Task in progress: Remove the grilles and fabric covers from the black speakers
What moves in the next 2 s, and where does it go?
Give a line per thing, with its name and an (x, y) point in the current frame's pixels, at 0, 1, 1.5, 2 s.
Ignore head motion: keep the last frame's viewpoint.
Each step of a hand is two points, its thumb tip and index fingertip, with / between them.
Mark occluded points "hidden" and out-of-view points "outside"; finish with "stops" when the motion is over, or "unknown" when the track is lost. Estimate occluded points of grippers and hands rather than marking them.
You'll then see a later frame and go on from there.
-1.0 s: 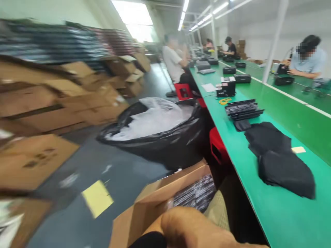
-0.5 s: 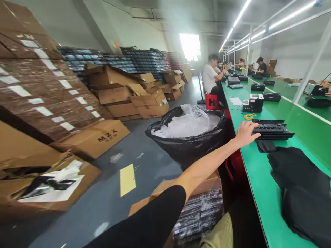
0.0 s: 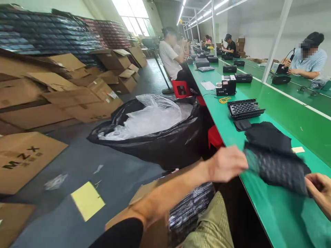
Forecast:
black perforated speaker grille: (277, 169) (294, 247) (294, 247) outside
black fabric cover piece: (290, 183) (311, 211) (309, 223) (299, 242)
left hand: (245, 168)/(246, 168) (290, 187)/(288, 187) (295, 208)/(285, 205) (283, 222)/(271, 216)

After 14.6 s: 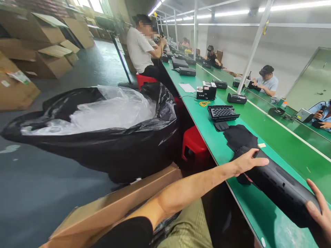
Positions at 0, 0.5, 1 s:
black perforated speaker grille: (282, 187) (288, 200) (306, 212)
left hand: (271, 162)/(264, 152) (279, 165)/(274, 165) (296, 179)/(293, 173)

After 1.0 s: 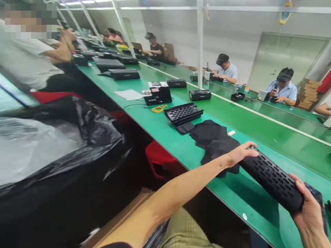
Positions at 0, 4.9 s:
left hand: (259, 155)/(259, 149) (220, 179)/(219, 185)

